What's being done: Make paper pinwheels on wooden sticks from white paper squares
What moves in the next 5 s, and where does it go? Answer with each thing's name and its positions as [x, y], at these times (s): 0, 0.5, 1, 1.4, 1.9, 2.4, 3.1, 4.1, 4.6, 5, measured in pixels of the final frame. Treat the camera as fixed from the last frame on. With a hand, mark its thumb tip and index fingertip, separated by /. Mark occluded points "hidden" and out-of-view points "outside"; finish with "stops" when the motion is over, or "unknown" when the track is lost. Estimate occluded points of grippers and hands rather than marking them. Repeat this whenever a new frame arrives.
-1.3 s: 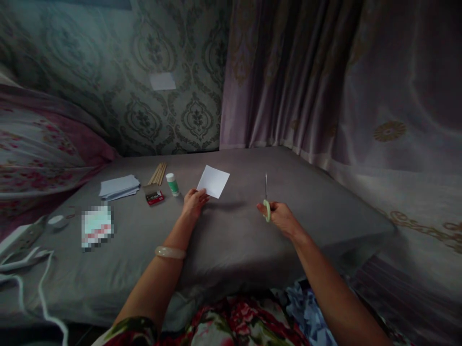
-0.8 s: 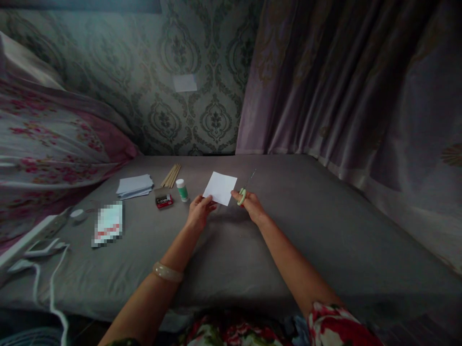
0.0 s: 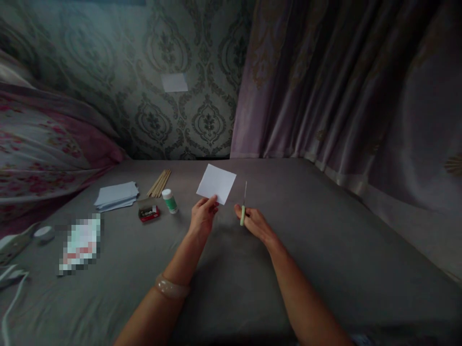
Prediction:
white paper square: [217, 184] [206, 185] [209, 186] [209, 185] [209, 186] [209, 186] [208, 186] [212, 186] stops
scissors with light green handles: [244, 205] [223, 225] [222, 226] [222, 225] [222, 225] stops
left hand: [219, 195]/[214, 201] [208, 196]/[204, 203] [209, 197]/[207, 200] [210, 198]/[208, 198] [210, 198]/[209, 199] [211, 198]/[209, 200] [209, 198]/[207, 200] [212, 199]/[212, 200] stops
right hand: [233, 208]/[241, 221] [212, 231]/[224, 240] [212, 231]/[223, 242] [212, 231]/[225, 241] [212, 231]/[226, 241] [212, 231]/[225, 241] [211, 233]/[226, 242] [213, 230]/[227, 240] stops

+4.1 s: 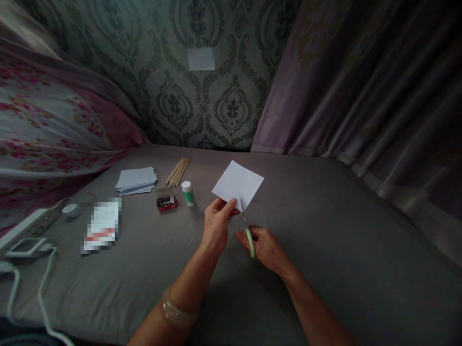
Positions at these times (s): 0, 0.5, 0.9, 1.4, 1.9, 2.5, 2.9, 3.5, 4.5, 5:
white paper square: [238, 185] [237, 185] [240, 186] [238, 187] [228, 186] [249, 205] [256, 204] [243, 185] [234, 182] [234, 182]
scissors with light green handles: [246, 227] [247, 226] [247, 226] [247, 226] [243, 234] [286, 206] [287, 206] [279, 207] [248, 229] [247, 228]
left hand: [238, 200]/[235, 200] [237, 200]/[235, 200] [239, 201]/[237, 200] [238, 201]/[235, 202] [230, 198]/[226, 202] [241, 205]/[240, 203] [246, 203]/[243, 202] [243, 202]/[238, 207] [236, 198]/[231, 202] [236, 199]/[232, 202]
right hand: [235, 235]/[249, 246] [235, 234]/[248, 245] [235, 234]/[250, 246] [236, 234]/[251, 246] [234, 247]/[246, 254] [272, 204]/[270, 214] [270, 209]/[273, 215] [265, 209]/[269, 223] [238, 233]/[249, 246] [237, 235]/[250, 247]

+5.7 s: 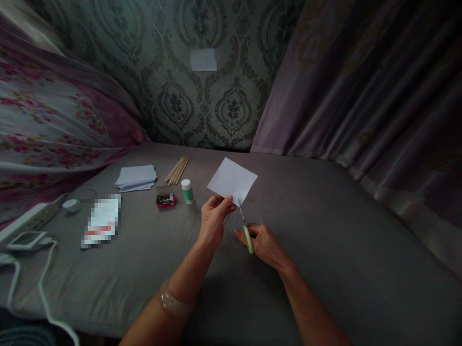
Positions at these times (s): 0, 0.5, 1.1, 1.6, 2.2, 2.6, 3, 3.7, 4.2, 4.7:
white paper square: [232, 182] [236, 182] [240, 183] [242, 183] [241, 185] [239, 184] [232, 182] [252, 201] [244, 151] [217, 147]
scissors with light green handles: [245, 225] [246, 224] [248, 223] [249, 222] [249, 221] [248, 220] [245, 227] [281, 206] [280, 169] hidden
left hand: [235, 197]/[230, 201] [237, 198]/[233, 201] [241, 200]/[237, 203] [242, 200]/[238, 203] [241, 200]/[238, 201] [241, 200]/[238, 202] [235, 198]/[231, 202] [243, 203]/[241, 205] [246, 168]/[239, 168] [223, 160]/[214, 164]
right hand: [233, 232]/[248, 244] [234, 232]/[249, 243] [236, 229]/[250, 241] [237, 228]/[250, 239] [238, 227]/[251, 239] [238, 225]/[251, 239] [235, 235]/[246, 244] [264, 209]/[269, 215] [262, 167]/[258, 181] unknown

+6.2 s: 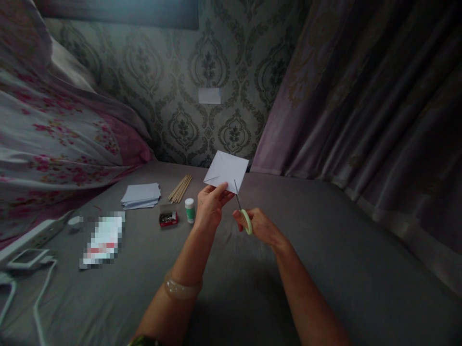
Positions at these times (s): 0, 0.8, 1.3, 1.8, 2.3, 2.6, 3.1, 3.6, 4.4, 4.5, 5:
white paper square: [227, 172] [230, 173] [232, 172] [231, 172] [231, 171] [231, 171] [231, 173] [230, 172] [246, 185] [253, 195] [258, 184]
scissors with light green handles: [242, 209] [243, 208] [245, 206] [244, 207] [245, 207] [245, 207] [244, 207] [244, 206] [287, 189] [288, 188] [295, 187]
left hand: [228, 184]/[220, 187] [234, 185]/[225, 189] [235, 185]/[228, 187] [235, 185]/[228, 186] [233, 185]/[225, 188] [232, 186]/[226, 186] [232, 187]/[227, 186] [232, 186]/[227, 186] [240, 193]/[240, 188] [244, 196]/[244, 191] [252, 193]/[249, 191]
right hand: [232, 212]/[242, 231] [231, 213]/[243, 230] [233, 212]/[246, 229] [233, 212]/[246, 228] [233, 213]/[246, 228] [233, 213]/[246, 229] [233, 212]/[246, 229] [234, 213]/[246, 228] [269, 193]/[270, 201] [269, 195]/[272, 202] [275, 191]/[277, 197]

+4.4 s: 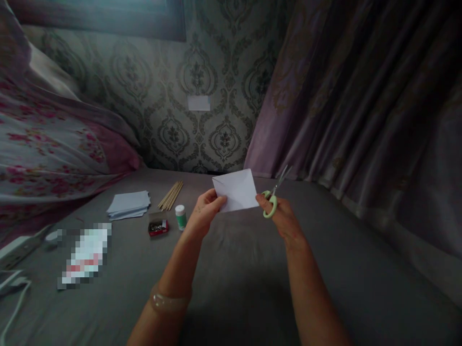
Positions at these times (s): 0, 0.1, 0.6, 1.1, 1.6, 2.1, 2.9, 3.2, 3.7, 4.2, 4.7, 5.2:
white paper square: [235, 190] [242, 199] [247, 189] [220, 178] [214, 176] [215, 177] [215, 177] [215, 177] [214, 178] [214, 176] [223, 176] [222, 176]
scissors with light green handles: [274, 192] [276, 192] [282, 190] [257, 203] [230, 217] [230, 216] [230, 216] [230, 216] [231, 216] [231, 215] [236, 212] [236, 212]
left hand: [230, 199]/[230, 193] [233, 201]/[234, 196] [241, 198]/[239, 196] [226, 191]/[217, 193] [219, 189]/[213, 190] [220, 190]/[214, 192] [220, 191]/[214, 194] [220, 191]/[215, 192] [220, 189]/[214, 191] [220, 189]/[213, 192] [228, 192]/[224, 192] [227, 191]/[223, 192]
right hand: [258, 197]/[259, 205] [257, 199]/[261, 206] [263, 195]/[266, 201] [247, 201]/[247, 219] [221, 221]/[230, 239] [220, 221]/[231, 238] [217, 225]/[231, 237] [218, 224]/[232, 237] [218, 223]/[233, 236] [220, 223]/[235, 236] [223, 219]/[237, 232] [224, 218]/[238, 232]

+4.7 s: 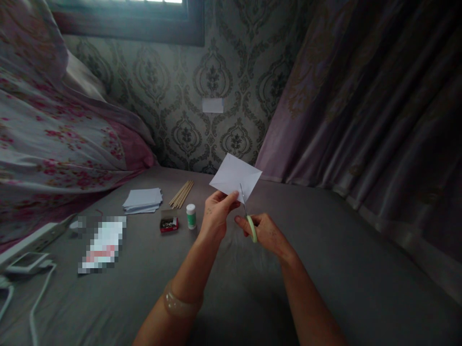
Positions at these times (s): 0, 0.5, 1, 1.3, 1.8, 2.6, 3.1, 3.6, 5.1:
white paper square: [236, 177] [236, 177] [234, 181] [236, 180] [236, 180] [244, 184] [252, 213] [253, 221] [240, 248]
scissors with light green handles: [248, 214] [247, 214] [246, 215] [248, 214] [247, 215] [254, 219] [262, 255] [262, 257] [346, 288]
left hand: [241, 193]/[237, 193] [240, 193]/[235, 193] [236, 188]/[230, 195] [239, 190]/[236, 193] [238, 190]/[230, 194] [244, 194]/[236, 197] [251, 224]/[245, 224] [256, 233]/[245, 238] [233, 252]/[228, 240]
right hand: [235, 220]/[248, 235] [235, 219]/[249, 235] [234, 222]/[247, 236] [235, 220]/[248, 236] [236, 220]/[248, 236] [243, 226]/[254, 243] [251, 263]/[261, 282] [251, 265]/[261, 286] [334, 290]/[364, 308]

